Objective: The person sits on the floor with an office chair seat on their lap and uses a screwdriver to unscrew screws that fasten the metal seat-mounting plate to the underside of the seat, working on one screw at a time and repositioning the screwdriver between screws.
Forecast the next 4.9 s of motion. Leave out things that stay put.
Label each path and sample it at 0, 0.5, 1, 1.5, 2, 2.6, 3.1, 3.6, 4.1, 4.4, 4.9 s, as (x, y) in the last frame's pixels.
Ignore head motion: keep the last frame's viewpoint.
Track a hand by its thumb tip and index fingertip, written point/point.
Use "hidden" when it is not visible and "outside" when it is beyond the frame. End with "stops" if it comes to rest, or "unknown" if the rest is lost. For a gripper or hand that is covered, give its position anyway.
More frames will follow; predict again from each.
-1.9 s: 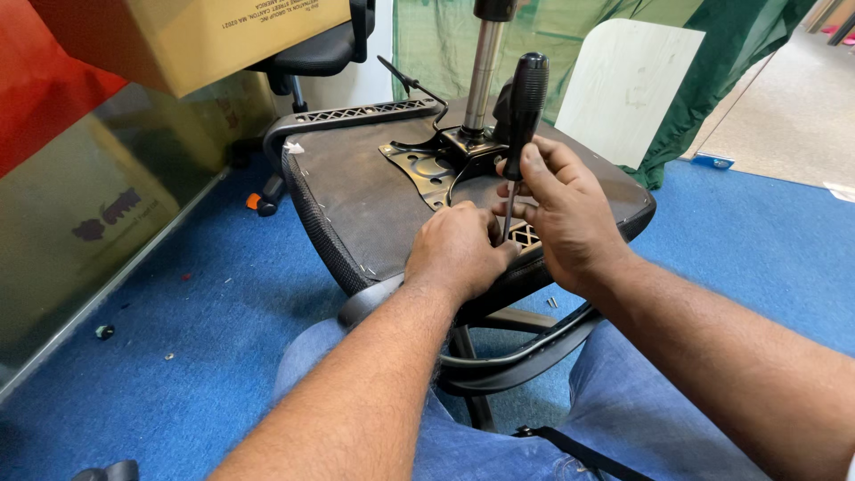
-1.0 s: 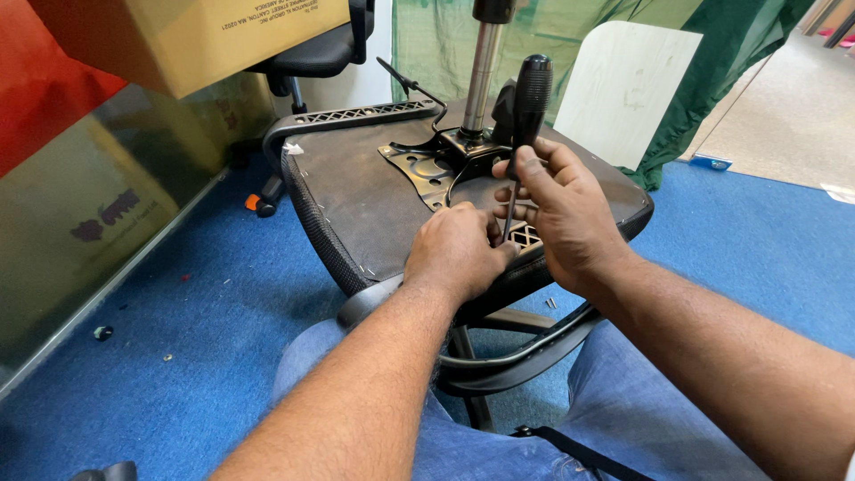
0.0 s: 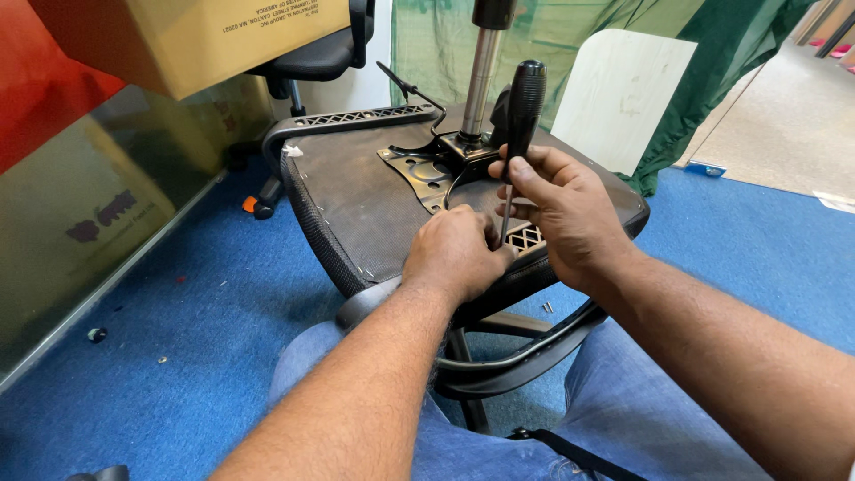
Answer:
black-handled screwdriver: (518, 144) (540, 141) (539, 145) (516, 142) (523, 146) (515, 150) (507, 152) (518, 147) stops
left hand: (510, 257)/(494, 251) (515, 265)/(499, 242) (493, 254)/(490, 240) (500, 256)/(485, 244) (504, 258)/(485, 245) (505, 256)/(487, 232) (504, 255)/(487, 234) (506, 249)/(485, 238) (506, 254)/(489, 240) (498, 247)/(491, 239) (504, 247)/(488, 238)
right hand: (516, 162)/(503, 154) (540, 153)/(519, 146) (541, 160)/(515, 150) (516, 169)/(495, 155) (515, 170)/(498, 154) (500, 184)/(493, 169) (496, 186)/(490, 174) (507, 180)/(496, 164) (503, 180)/(494, 167) (509, 173)/(500, 156) (510, 175)/(499, 159)

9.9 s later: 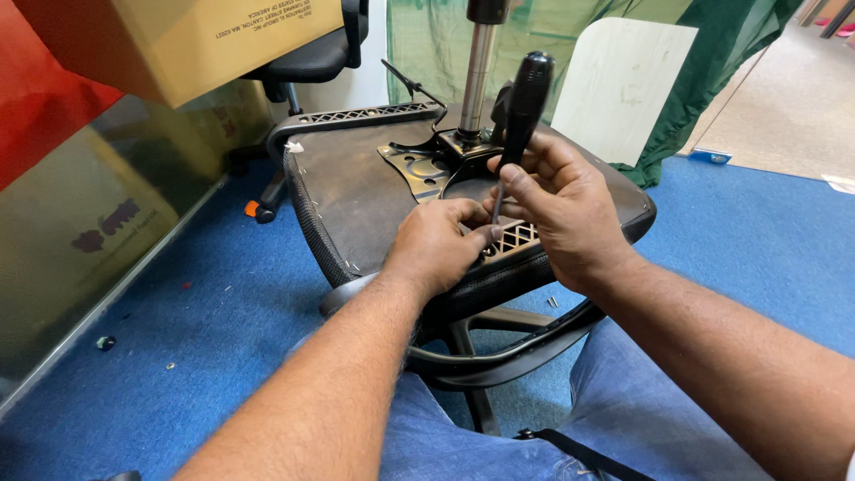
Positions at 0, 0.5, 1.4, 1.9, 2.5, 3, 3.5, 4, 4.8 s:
black-handled screwdriver: (516, 139) (516, 137) (519, 137) (523, 138) (521, 133) (518, 135) (513, 135) (526, 135) (549, 133)
left hand: (498, 233)/(489, 223) (496, 237)/(492, 226) (496, 234)/(496, 222) (496, 234)/(497, 218) (494, 232)/(496, 220) (496, 231)/(500, 215) (495, 233)/(497, 217) (495, 251)/(491, 234) (490, 246)/(485, 246)
right hand: (508, 170)/(500, 148) (514, 167)/(501, 144) (513, 166)/(503, 144) (514, 163)/(504, 146) (502, 171)/(496, 144) (508, 167)/(497, 145) (514, 163)/(501, 137) (523, 156)/(508, 134) (534, 156)/(533, 128)

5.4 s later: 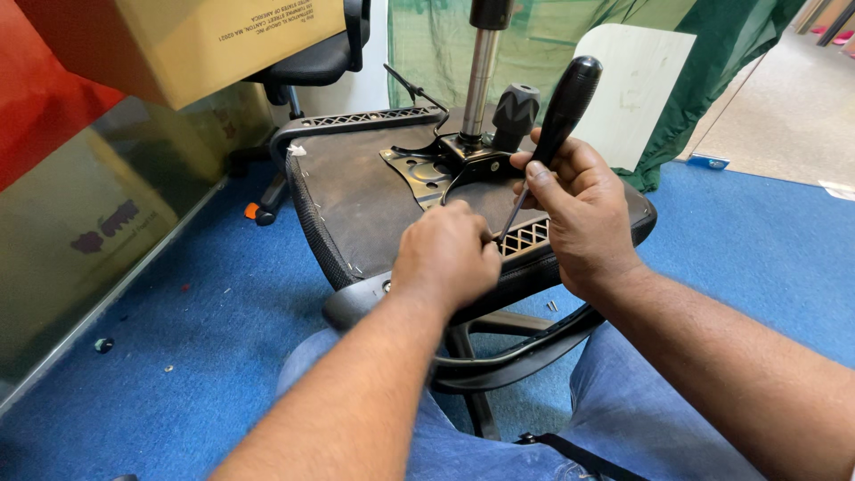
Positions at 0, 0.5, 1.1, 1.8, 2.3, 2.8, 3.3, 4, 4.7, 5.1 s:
black-handled screwdriver: (548, 143) (548, 143) (545, 149) (548, 149) (556, 143) (558, 147) (565, 140) (469, 167) (457, 169) (462, 170)
left hand: (490, 248)/(482, 244) (493, 256)/(483, 260) (494, 249)/(490, 248) (491, 252)/(485, 248) (495, 263)/(487, 249) (499, 236)/(474, 225) (440, 224)/(440, 219) (372, 171)/(401, 180) (386, 178)/(417, 188) (391, 182)/(416, 192)
right hand: (534, 164)/(532, 134) (534, 167)/(531, 138) (531, 173)/(527, 143) (532, 175)/(530, 144) (540, 167)/(539, 136) (541, 172)/(539, 142) (550, 161)/(548, 129) (460, 200)/(446, 161) (448, 201)/(431, 163) (453, 203)/(436, 163)

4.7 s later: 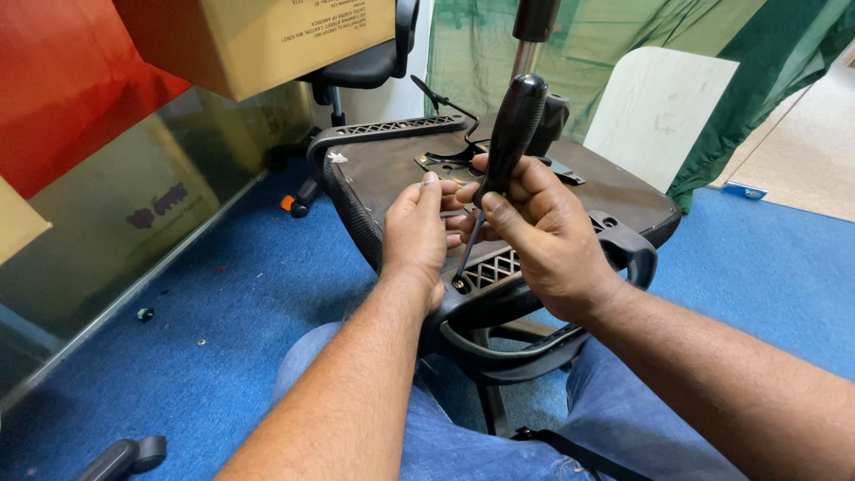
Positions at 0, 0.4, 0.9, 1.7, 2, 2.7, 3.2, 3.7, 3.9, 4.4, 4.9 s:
left hand: (430, 175)/(457, 188) (434, 179)/(456, 192) (454, 192)/(461, 193) (476, 265)/(461, 271) (485, 261)/(466, 270) (491, 272)/(471, 267) (512, 301)/(462, 260) (495, 275)/(468, 257) (488, 275)/(462, 267) (480, 269)/(469, 269) (486, 285)/(460, 240)
right hand: (490, 198)/(477, 163) (495, 200)/(481, 163) (486, 208)/(468, 174) (476, 200)/(483, 176) (486, 183)/(473, 161) (516, 127)/(512, 79) (578, 73)/(505, 162) (562, 89)/(490, 134) (543, 94)/(488, 109) (517, 128)/(495, 134) (509, 149)/(480, 148)

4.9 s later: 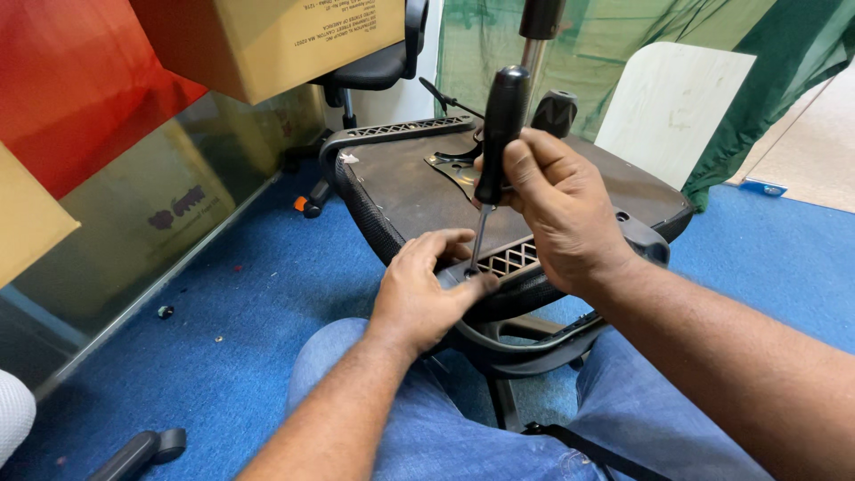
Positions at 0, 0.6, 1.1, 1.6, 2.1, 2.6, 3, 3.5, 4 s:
black-handled screwdriver: (494, 158) (500, 152) (507, 162) (502, 158) (520, 159) (497, 164) (492, 160) (501, 157) (483, 154)
left hand: (493, 281)/(468, 237) (479, 248)/(480, 241) (484, 260)/(471, 250) (484, 256)/(482, 245) (494, 253)/(479, 237) (494, 263)/(473, 259) (485, 255)/(496, 240) (488, 251)/(492, 239) (494, 258)/(481, 241)
right hand: (515, 146)/(486, 146) (504, 175)/(488, 158) (497, 195)/(485, 171) (497, 194)/(479, 166) (489, 197)/(479, 161) (493, 205)/(476, 186) (492, 191)/(475, 165) (510, 187)/(485, 167) (493, 206)/(493, 182)

